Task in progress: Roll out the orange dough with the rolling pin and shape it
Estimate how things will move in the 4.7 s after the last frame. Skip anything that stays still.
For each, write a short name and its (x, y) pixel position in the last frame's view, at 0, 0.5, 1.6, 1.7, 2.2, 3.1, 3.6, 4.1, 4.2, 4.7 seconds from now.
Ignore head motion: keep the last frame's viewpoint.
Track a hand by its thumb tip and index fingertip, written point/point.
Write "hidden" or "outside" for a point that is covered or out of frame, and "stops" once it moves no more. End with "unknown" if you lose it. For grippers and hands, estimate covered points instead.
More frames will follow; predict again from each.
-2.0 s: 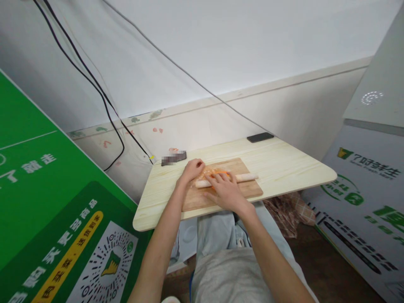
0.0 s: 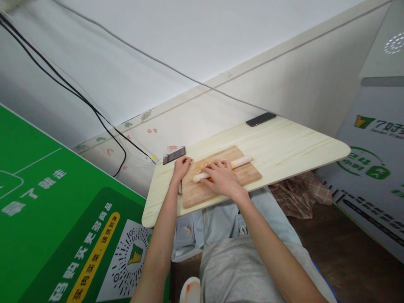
left hand: (190, 159)/(193, 162) (190, 159)/(193, 162) (187, 175)/(188, 172) (187, 175)/(187, 172) (181, 184)/(184, 173) (181, 182)/(184, 174) (180, 181)/(184, 175) (182, 178)/(185, 174) stops
right hand: (201, 178)/(202, 171) (201, 177)/(202, 172) (204, 180)/(202, 172) (204, 182)/(202, 173) (203, 180)/(202, 172) (211, 174)/(210, 164) (205, 174)/(205, 164) stops

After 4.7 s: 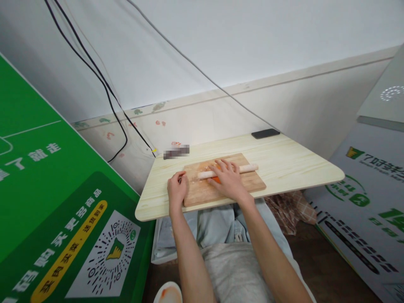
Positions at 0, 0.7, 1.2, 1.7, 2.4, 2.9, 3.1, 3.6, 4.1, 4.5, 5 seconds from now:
right hand: (209, 178)/(209, 167) (210, 177)/(210, 167) (213, 184)/(211, 169) (210, 176)/(208, 169) (211, 177)/(209, 168) (210, 177)/(209, 168) (210, 176)/(209, 168) (210, 177)/(209, 168) (209, 180)/(209, 168) (211, 186)/(209, 171) (211, 184)/(208, 171)

